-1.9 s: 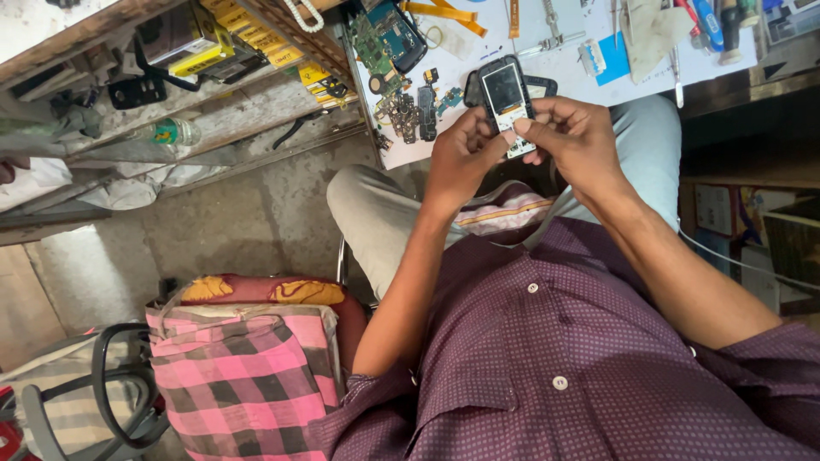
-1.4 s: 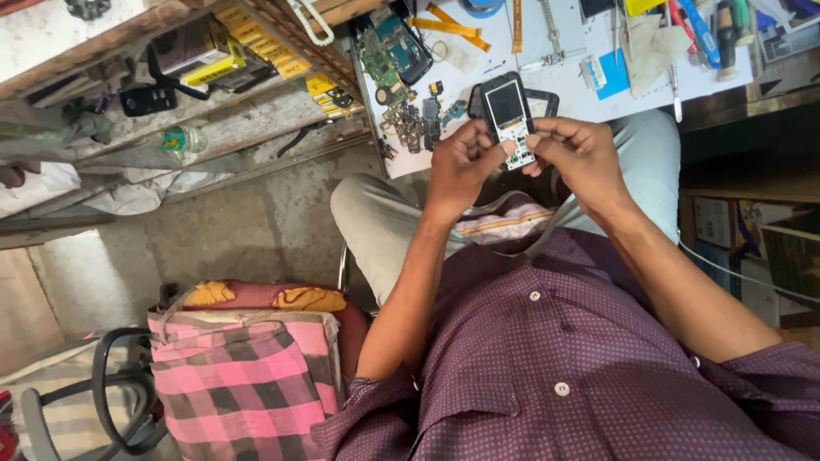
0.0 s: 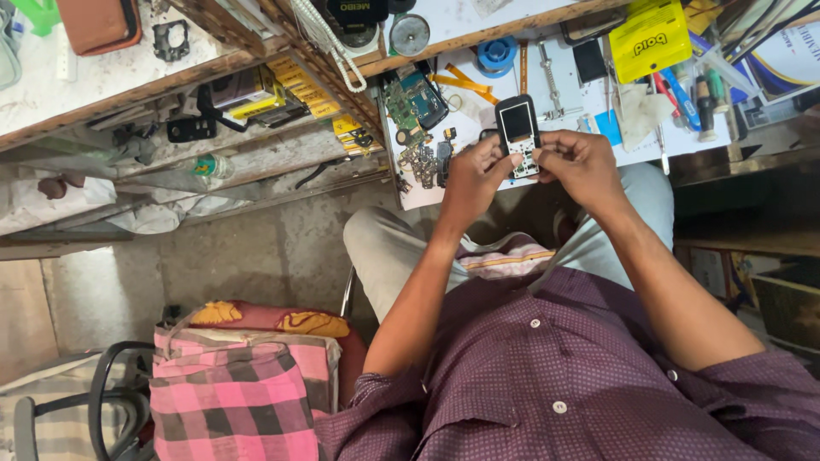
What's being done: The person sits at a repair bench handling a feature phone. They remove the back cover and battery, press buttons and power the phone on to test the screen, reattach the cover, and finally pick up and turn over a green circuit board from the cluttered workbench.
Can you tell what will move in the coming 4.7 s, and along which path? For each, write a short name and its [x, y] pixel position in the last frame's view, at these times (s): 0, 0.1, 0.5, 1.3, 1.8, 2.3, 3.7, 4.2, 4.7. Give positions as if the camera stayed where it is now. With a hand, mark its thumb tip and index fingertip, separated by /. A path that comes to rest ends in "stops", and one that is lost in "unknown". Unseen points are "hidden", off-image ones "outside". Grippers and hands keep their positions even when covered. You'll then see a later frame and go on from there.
small stained white cloth: [641, 113] [641, 113] [641, 113] [641, 113] [641, 113] [641, 113] hidden [558, 97] [520, 125]
left hand: [518, 160]/[516, 154] [519, 158]/[517, 152] [521, 154]/[521, 145] [518, 151]/[519, 136] [514, 153]/[517, 140] [506, 157]/[509, 140] [504, 161]/[506, 148] stops
right hand: [537, 153]/[533, 144] [538, 151]/[533, 143] [538, 150]/[533, 142] [536, 146]/[535, 144] [540, 138]/[531, 143] [573, 135]/[567, 142] unknown

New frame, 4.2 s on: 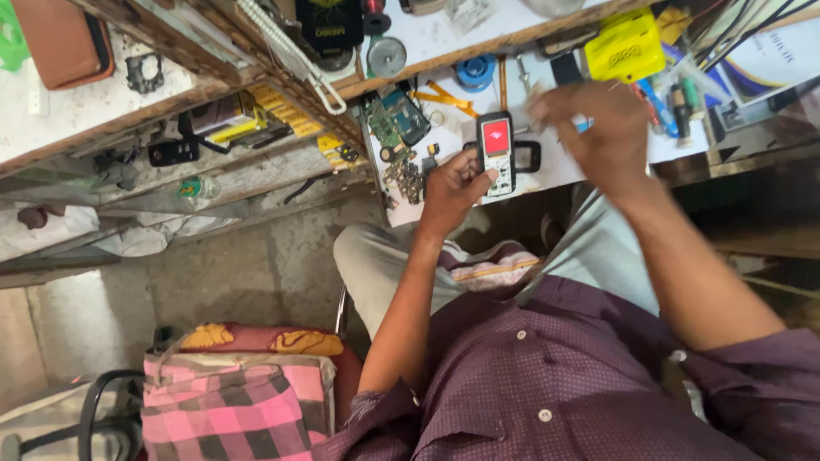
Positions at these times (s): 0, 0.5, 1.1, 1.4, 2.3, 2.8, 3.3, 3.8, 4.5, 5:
small stained white cloth: [539, 109] [504, 136] [510, 130] [509, 128] [505, 130] [507, 146] [513, 133] [501, 145] [511, 142] [494, 147]
right hand: [554, 108]/[554, 107] [517, 152]/[505, 143] [512, 142]/[505, 138] [513, 139]/[509, 135] [518, 144]/[505, 140] [515, 153]/[508, 147] [521, 140]/[512, 141] [510, 149]/[504, 146] [520, 156]/[511, 151] [507, 153]/[498, 148]

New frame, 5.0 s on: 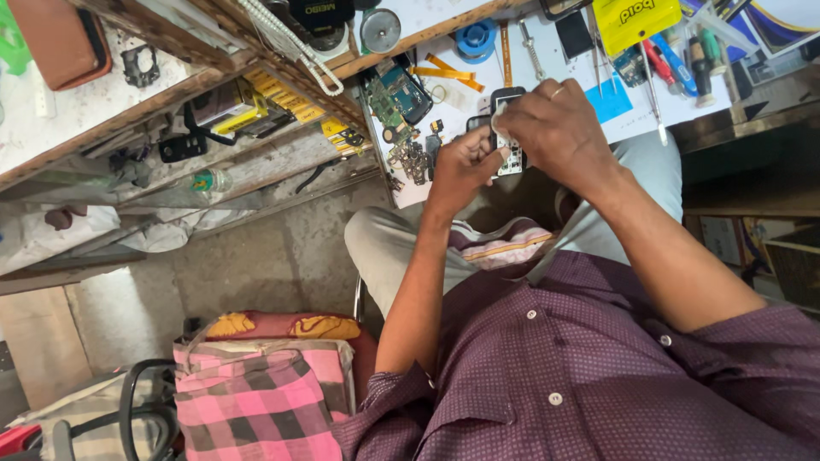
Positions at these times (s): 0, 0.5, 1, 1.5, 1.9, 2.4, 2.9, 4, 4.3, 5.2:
black feature phone with exposed keypad board: [509, 132] [505, 132] [489, 120] [477, 118] [496, 117] [495, 121] [464, 114] [494, 111] [495, 113] [522, 119]
black phone front cover: [480, 124] [480, 124] [480, 124] [480, 124] [480, 124] [480, 124] [480, 124] [518, 136] [518, 137] [492, 134]
small stained white cloth: [501, 120] [510, 102] [625, 74] stops
left hand: [509, 152]/[507, 136] [506, 151]/[506, 131] [490, 142]/[490, 121] [480, 141]/[477, 118] [496, 141]/[493, 116] [495, 142]/[490, 113] [464, 139]/[460, 107] [496, 161]/[487, 105] [497, 161]/[491, 107] [509, 161]/[511, 116]
right hand: [515, 125]/[505, 121] [522, 120]/[513, 118] [635, 54]/[639, 46] [559, 111]/[554, 101] [512, 146]/[509, 122] [523, 137]/[514, 122] [543, 142]/[545, 115] [549, 154]/[554, 127] [550, 155]/[553, 130] [534, 147]/[534, 117]

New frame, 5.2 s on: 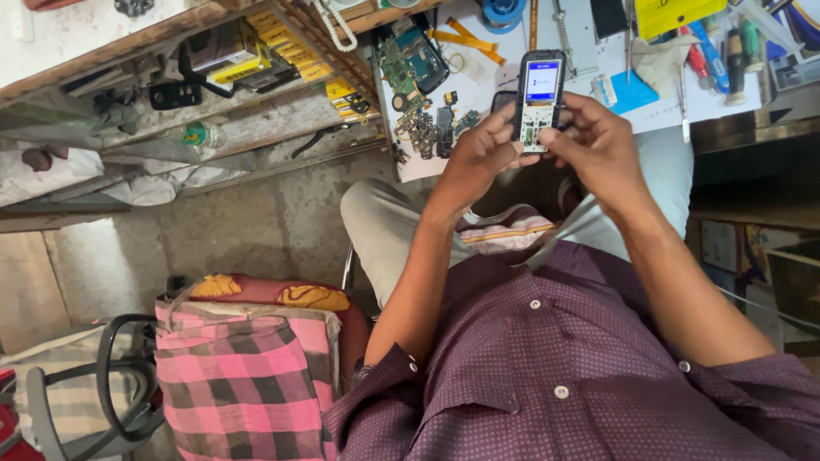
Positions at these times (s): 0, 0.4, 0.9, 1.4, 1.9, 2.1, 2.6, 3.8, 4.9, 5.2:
black feature phone with exposed keypad board: [538, 101] [552, 101] [552, 102] [525, 118] [477, 107] [471, 110] [475, 110] [468, 119] stops
black phone front cover: [509, 105] [509, 105] [509, 105] [509, 105] [537, 111] [536, 112] [541, 120] stops
left hand: [519, 145]/[526, 97] [523, 139]/[532, 107] [524, 142]/[533, 112] [525, 141]/[521, 110] [488, 129]/[477, 93] [484, 125]/[474, 96] [499, 115]/[482, 98] [499, 114]/[478, 108] [500, 118]/[478, 109] [503, 121]/[478, 108]
right hand: [547, 132]/[550, 101] [545, 133]/[553, 106] [547, 134]/[554, 107] [539, 146]/[534, 122] [550, 140]/[556, 100] [550, 139]/[558, 96] [553, 148]/[573, 102] [549, 148]/[581, 90] [567, 141]/[599, 90] [578, 134]/[589, 97]

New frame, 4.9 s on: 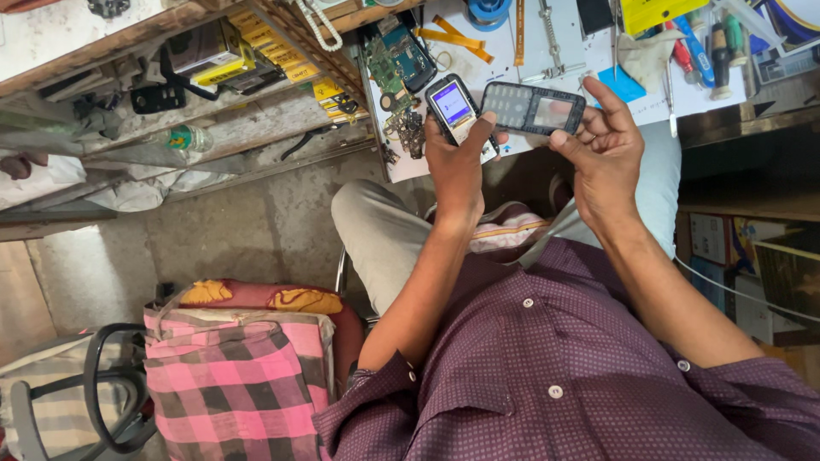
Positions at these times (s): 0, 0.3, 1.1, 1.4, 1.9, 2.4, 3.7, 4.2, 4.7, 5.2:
black feature phone with exposed keypad board: [460, 117] [462, 115] [456, 116] [452, 115] [453, 113] [469, 120] [494, 121] [495, 124] [494, 125] [508, 118]
black phone front cover: [533, 110] [536, 114] [529, 121] [528, 119] [532, 116] [580, 105] [544, 94] [589, 86] [589, 90] [532, 105]
left hand: [490, 116]/[467, 107] [492, 118]/[467, 106] [488, 120]/[462, 104] [483, 118]/[460, 99] [485, 115]/[463, 101] [486, 114]/[478, 110] [462, 114]/[506, 94] [510, 139]/[501, 109] [510, 140]/[502, 109] [474, 115]/[515, 99]
right hand: [556, 138]/[587, 86] [568, 131]/[577, 94] [606, 104]/[593, 108] [600, 108]/[596, 98] [570, 137]/[579, 93] [574, 137]/[591, 84] [546, 119]/[552, 73] [605, 92]/[593, 65] [597, 98]/[587, 69] [532, 142]/[544, 89]

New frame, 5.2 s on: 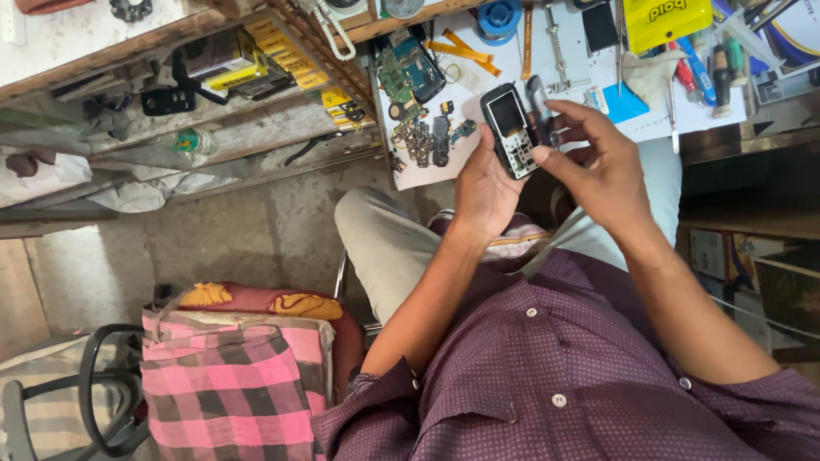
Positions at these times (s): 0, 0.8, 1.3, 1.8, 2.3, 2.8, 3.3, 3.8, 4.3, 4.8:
black feature phone with exposed keypad board: [512, 131] [524, 134] [524, 135] [527, 137] [527, 137] [527, 134] [546, 150] [560, 144] [558, 152] [554, 146]
black phone front cover: [543, 118] [527, 129] [527, 130] [529, 133] [533, 133] [531, 130] [546, 154] [560, 151] stops
left hand: [479, 126]/[520, 112] [498, 135]/[525, 109] [500, 136]/[525, 105] [503, 139]/[527, 108] [512, 135]/[531, 109] [513, 134]/[527, 108] [530, 156]/[531, 134] [536, 157]/[529, 132] [543, 163]/[537, 136] [533, 149]/[531, 136]
right hand: [536, 154]/[550, 103] [514, 165]/[530, 116] [517, 167]/[530, 117] [520, 175]/[532, 123] [543, 162]/[545, 115] [525, 175]/[535, 120] [565, 165]/[554, 142] [580, 159]/[580, 137] [566, 161]/[563, 139] [560, 153]/[559, 132]

